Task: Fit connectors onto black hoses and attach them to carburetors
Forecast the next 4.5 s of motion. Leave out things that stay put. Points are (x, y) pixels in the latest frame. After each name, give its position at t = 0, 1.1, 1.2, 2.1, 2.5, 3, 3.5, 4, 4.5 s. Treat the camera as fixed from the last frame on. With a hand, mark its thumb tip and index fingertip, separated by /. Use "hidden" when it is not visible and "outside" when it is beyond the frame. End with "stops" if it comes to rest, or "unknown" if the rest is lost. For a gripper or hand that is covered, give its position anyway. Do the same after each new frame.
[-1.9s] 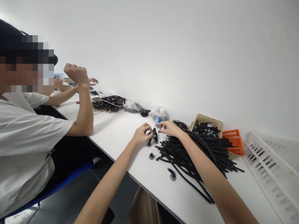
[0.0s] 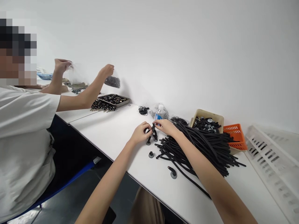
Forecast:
black elbow connector with grey round base: (153, 127) (154, 126) (154, 126) (151, 114) (156, 119) stops
left hand: (151, 131)/(151, 131) (151, 130)/(152, 131) (152, 130)/(152, 131) (152, 114)/(150, 109) (155, 118)/(153, 114) (155, 119)/(153, 115) (147, 116)/(150, 115) stops
right hand: (156, 126)/(152, 124) (157, 127)/(152, 124) (157, 127)/(152, 124) (179, 118)/(174, 113) (171, 123)/(166, 120) (157, 121)/(154, 119) stops

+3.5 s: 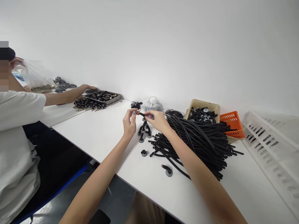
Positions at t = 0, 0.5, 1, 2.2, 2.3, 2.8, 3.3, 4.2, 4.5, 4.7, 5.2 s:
black elbow connector with grey round base: (143, 116) (143, 116) (144, 116) (137, 133) (137, 133) (127, 134) (140, 147) stops
black elbow connector with grey round base: (144, 152) (144, 152) (144, 152) (144, 152) (144, 152) (144, 152) (149, 131) (153, 110) (147, 113) (147, 113) (145, 114)
left hand: (135, 112)/(138, 110) (134, 112)/(138, 112) (136, 112)/(139, 112) (132, 133)/(133, 133) (132, 133)/(133, 135) (123, 131)/(123, 132) (138, 149)/(139, 148) (137, 134)/(138, 133) (137, 133)/(138, 129) (139, 126)/(140, 122) (143, 124)/(145, 120)
right hand: (146, 118)/(143, 116) (147, 118)/(144, 116) (147, 118)/(144, 116) (153, 116)/(150, 115) (154, 116)/(150, 115) (144, 147)/(137, 143) (149, 132)/(145, 131) (153, 111)/(151, 105) (150, 116)/(147, 111) (149, 116)/(146, 112) (148, 117)/(144, 112)

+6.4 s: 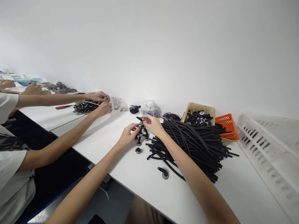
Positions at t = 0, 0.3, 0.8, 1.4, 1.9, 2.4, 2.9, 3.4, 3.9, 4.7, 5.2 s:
black elbow connector with grey round base: (138, 150) (138, 150) (138, 150) (138, 150) (138, 150) (144, 144) (204, 105) (216, 94) (261, 82) (217, 93) (204, 104)
left hand: (140, 127)/(142, 125) (140, 127)/(142, 124) (140, 127)/(142, 124) (135, 125)/(137, 121) (138, 156)/(139, 148) (143, 143)/(145, 140) (211, 105)/(211, 96) (212, 90)/(211, 93) (189, 76)/(184, 77) (202, 93)/(199, 94) (200, 91)/(194, 97)
right hand: (144, 122)/(140, 118) (144, 122)/(140, 119) (143, 122)/(140, 119) (147, 116)/(145, 111) (197, 82)/(190, 82) (214, 86)/(203, 86) (214, 112)/(204, 109) (234, 98)/(225, 98) (268, 83)/(260, 89) (227, 97)/(222, 98) (209, 107)/(206, 106)

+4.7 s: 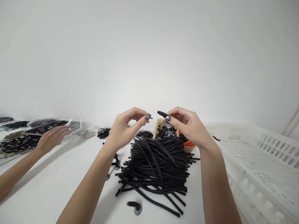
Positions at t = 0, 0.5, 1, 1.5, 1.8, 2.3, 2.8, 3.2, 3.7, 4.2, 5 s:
black elbow connector with grey round base: (163, 116) (158, 125) (147, 139) (114, 180) (104, 192) (106, 193) (108, 196) stops
left hand: (150, 118)/(150, 118) (148, 117)/(146, 121) (140, 113)/(138, 115) (113, 104)/(114, 102) (106, 118)/(107, 114) (94, 142)/(93, 139) (96, 144)/(96, 142) (97, 145)/(98, 143) (98, 146)/(99, 144) stops
right hand: (167, 119)/(165, 120) (160, 127)/(157, 127) (152, 137)/(148, 138) (119, 181)/(118, 180) (106, 198)/(107, 192) (108, 198)/(108, 193) (110, 201)/(111, 195) (109, 194)/(109, 189) (111, 166)/(107, 153) (109, 169)/(108, 152) (108, 171)/(108, 153)

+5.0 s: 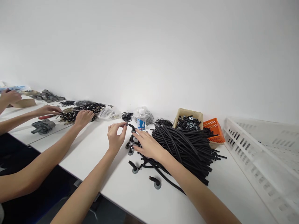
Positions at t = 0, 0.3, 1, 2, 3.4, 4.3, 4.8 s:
black elbow connector with grey round base: (134, 167) (134, 167) (134, 167) (134, 167) (134, 167) (144, 157) (183, 157)
left hand: (126, 125)/(126, 124) (126, 125)/(127, 123) (128, 126)/(128, 124) (129, 126)/(128, 125) (119, 131)/(121, 136) (147, 153)/(143, 157) (188, 147)/(175, 143)
right hand: (133, 147)/(132, 133) (133, 148)/(132, 133) (133, 148)/(132, 133) (133, 148)/(132, 133) (186, 106)/(182, 107) (219, 153)/(209, 161) (186, 162)/(179, 146)

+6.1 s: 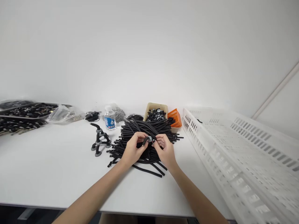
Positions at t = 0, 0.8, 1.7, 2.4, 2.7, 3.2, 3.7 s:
black elbow connector with grey round base: (155, 141) (156, 139) (161, 141) (166, 141) stops
left hand: (147, 141)/(146, 139) (146, 140)/(146, 139) (150, 144)/(153, 141) stops

